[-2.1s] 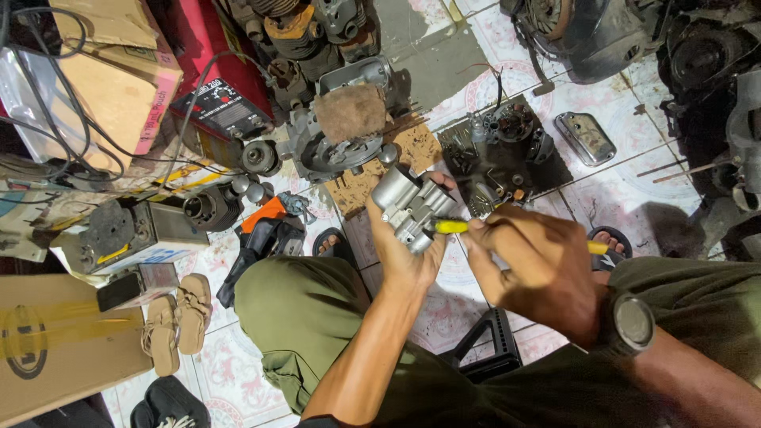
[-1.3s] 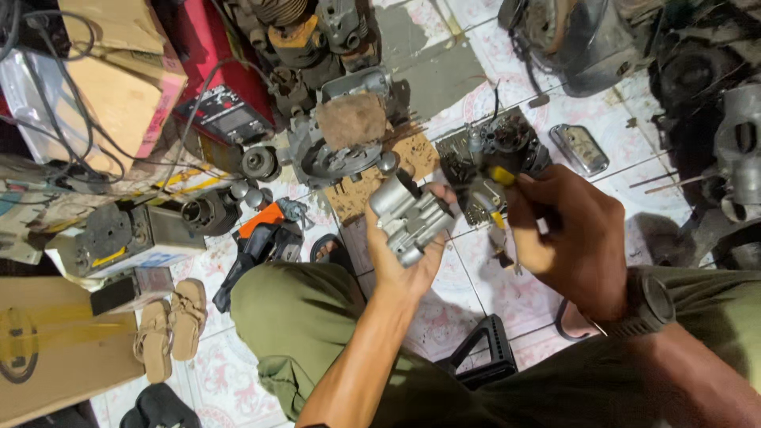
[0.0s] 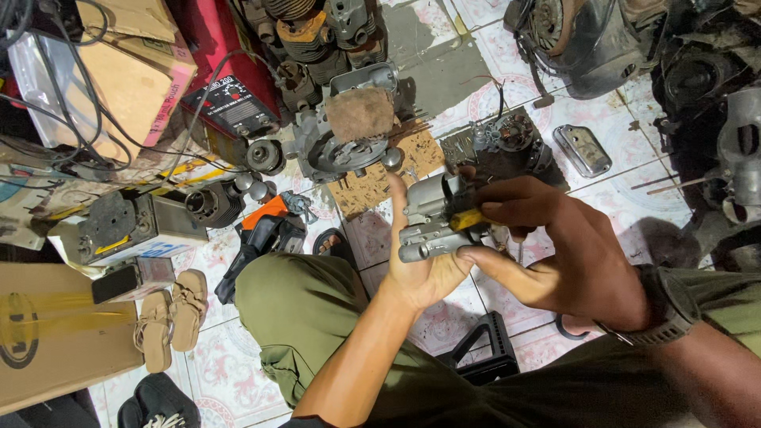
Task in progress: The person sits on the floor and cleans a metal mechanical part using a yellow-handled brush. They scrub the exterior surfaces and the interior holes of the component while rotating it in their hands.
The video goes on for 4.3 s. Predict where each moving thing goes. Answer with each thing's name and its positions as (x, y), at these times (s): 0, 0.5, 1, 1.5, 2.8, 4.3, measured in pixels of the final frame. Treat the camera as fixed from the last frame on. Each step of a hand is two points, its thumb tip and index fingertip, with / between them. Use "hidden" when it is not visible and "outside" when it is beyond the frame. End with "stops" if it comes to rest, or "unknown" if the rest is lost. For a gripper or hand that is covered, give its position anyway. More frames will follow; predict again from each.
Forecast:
silver cast-metal mechanical part: (433, 219) (447, 202) (440, 195) (432, 188) (436, 186) (441, 191)
yellow-handled brush: (471, 218) (508, 215) (473, 218) (465, 217) (469, 219) (477, 220)
left hand: (392, 183)/(479, 189) (418, 179)/(475, 171) (406, 179)/(458, 168) (398, 183)/(421, 165) (396, 181)/(436, 156) (401, 184)/(428, 166)
right hand: (472, 270)/(502, 218) (526, 237)/(530, 221) (504, 236)/(491, 226) (494, 236)/(480, 225) (489, 236)/(482, 230) (500, 232)/(509, 247)

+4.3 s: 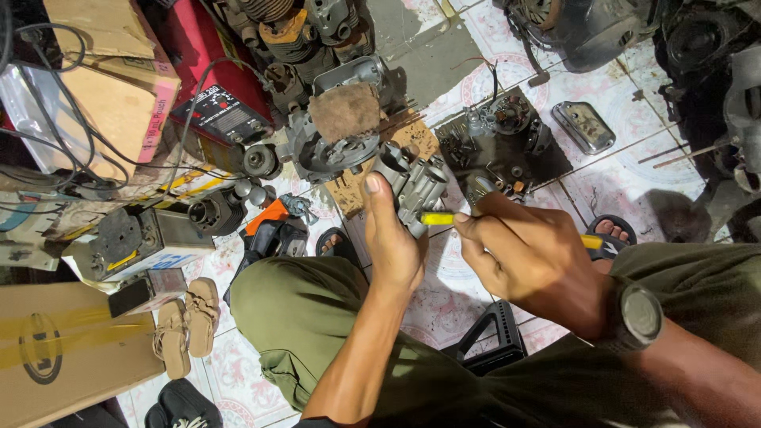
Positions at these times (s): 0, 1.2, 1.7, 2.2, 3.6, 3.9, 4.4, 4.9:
silver cast-metal mechanical part: (414, 189) (414, 190) (413, 197) (398, 198) (391, 198) (398, 195) (415, 200) (416, 196)
yellow-handled brush: (445, 219) (443, 214) (450, 220) (487, 184) (449, 231) (451, 232) (476, 219) (480, 198)
left hand: (370, 187)/(399, 165) (374, 186)/(400, 165) (370, 192)/(390, 178) (384, 208)/(355, 174) (388, 214)/(362, 181) (392, 213)/(374, 178) (388, 195)/(396, 169) (388, 193)/(395, 169)
right hand: (469, 230)/(480, 245) (501, 207)/(490, 224) (475, 228)/(488, 237) (501, 225)/(505, 205) (491, 248)/(490, 264) (484, 236)/(495, 252) (495, 243)/(498, 228) (508, 248)/(498, 221)

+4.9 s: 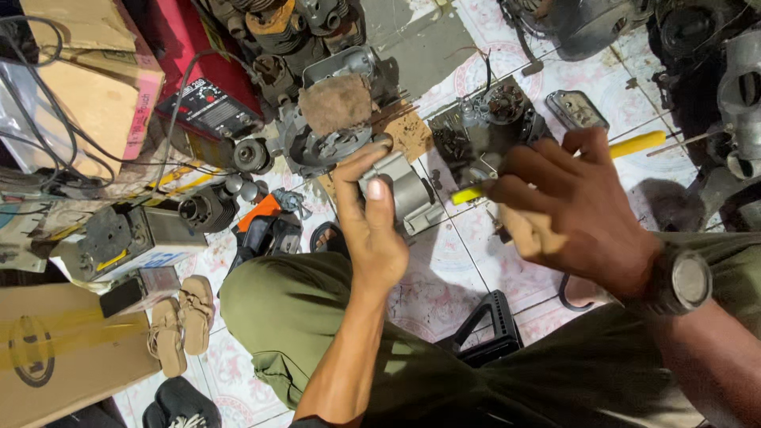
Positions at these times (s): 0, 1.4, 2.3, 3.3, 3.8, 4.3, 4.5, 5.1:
silver cast-metal mechanical part: (405, 194) (405, 199) (402, 194) (401, 203) (415, 203) (408, 193) (416, 186) (439, 202)
yellow-handled brush: (471, 194) (450, 217) (452, 212) (485, 192) (467, 209) (496, 190) (505, 192) (517, 185)
left hand: (376, 192)/(383, 167) (378, 195)/(383, 169) (375, 198)/(380, 172) (359, 187)/(384, 157) (374, 184)/(405, 174) (366, 191)/(382, 176) (382, 202)/(374, 180) (466, 253)/(423, 177)
right hand: (500, 244)/(490, 217) (482, 254)/(466, 232) (480, 221)/(483, 227) (502, 205)/(508, 194) (481, 222)/(486, 207) (459, 239)/(478, 182) (456, 228)/(477, 176) (526, 216)/(538, 187)

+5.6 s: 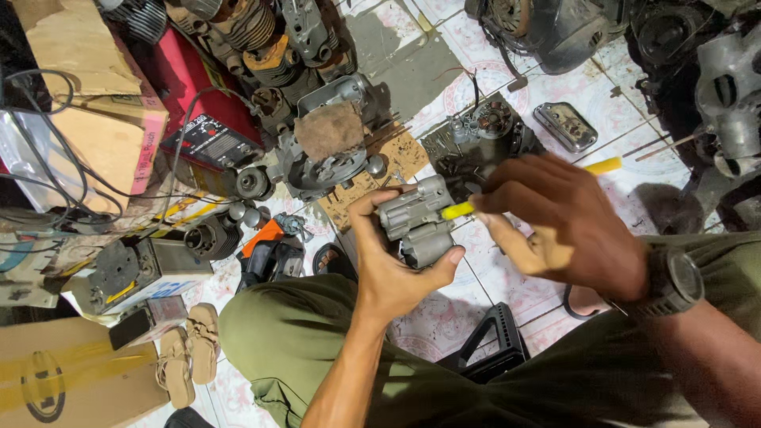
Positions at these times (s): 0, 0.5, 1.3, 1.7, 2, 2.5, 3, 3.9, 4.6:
silver cast-metal mechanical part: (419, 221) (416, 222) (418, 222) (419, 224) (423, 229) (418, 231) (387, 239) (397, 234) (403, 229)
yellow-handled brush: (464, 209) (447, 216) (450, 217) (446, 222) (453, 226) (452, 225) (478, 202) (463, 223) (450, 218)
left hand: (456, 260)/(396, 203) (455, 258)/(390, 205) (456, 260)/(389, 208) (458, 260)/(392, 211) (459, 264)/(393, 213) (455, 266)/(388, 216) (429, 279)/(360, 224) (434, 275)/(371, 216) (440, 263)/(379, 210)
right hand: (479, 225)/(482, 218) (468, 220)/(471, 221) (473, 247)/(469, 227) (476, 227)/(467, 225) (482, 241)/(463, 226) (482, 260)/(455, 222) (492, 232)/(504, 206) (477, 233)/(486, 219) (469, 217)/(481, 232)

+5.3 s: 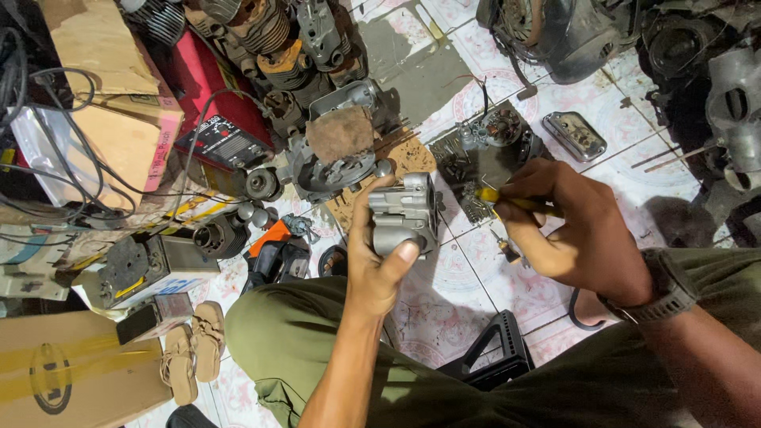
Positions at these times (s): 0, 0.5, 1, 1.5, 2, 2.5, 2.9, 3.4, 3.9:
yellow-handled brush: (496, 196) (493, 201) (476, 211) (462, 205) (447, 224) (456, 212) (462, 207) (449, 204) (447, 221)
left hand: (414, 250)/(392, 185) (386, 233)/(413, 207) (401, 222)/(395, 176) (395, 223)/(388, 180) (391, 211)/(381, 180) (392, 210)/(382, 184) (397, 212)/(389, 187) (401, 211)/(394, 190) (397, 213)/(385, 188)
right hand: (506, 220)/(517, 204) (499, 220)/(513, 206) (486, 227)/(490, 215) (476, 232)/(481, 217) (462, 255)/(460, 234) (469, 240)/(472, 234) (475, 239)/(474, 228) (464, 233)/(467, 225) (457, 243)/(459, 242)

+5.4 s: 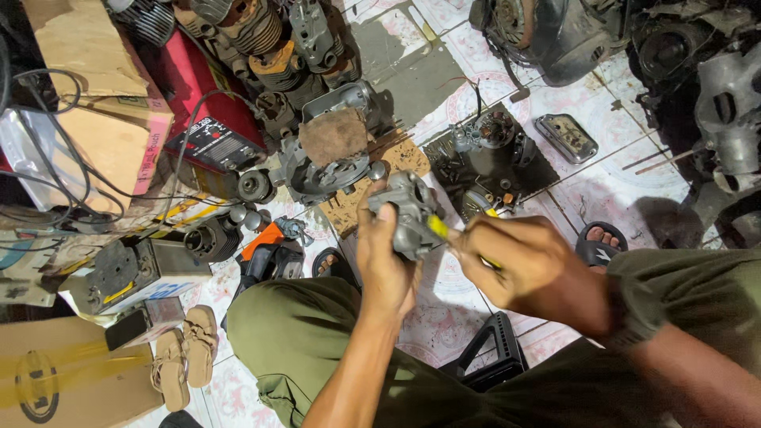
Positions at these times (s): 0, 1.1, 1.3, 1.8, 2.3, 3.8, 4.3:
yellow-handled brush: (442, 229) (452, 233) (451, 233) (457, 235) (484, 221) (508, 182) (487, 212)
left hand: (382, 215)/(383, 193) (375, 207)/(407, 190) (377, 205)/(404, 186) (377, 203)/(407, 190) (372, 194)/(431, 193) (380, 195)/(431, 179) (362, 192)/(409, 169)
right hand: (464, 250)/(465, 260) (484, 235)/(480, 247) (478, 233)/(505, 275) (505, 256)/(504, 272) (492, 241)/(489, 217) (518, 216)/(525, 207) (493, 237)/(503, 217)

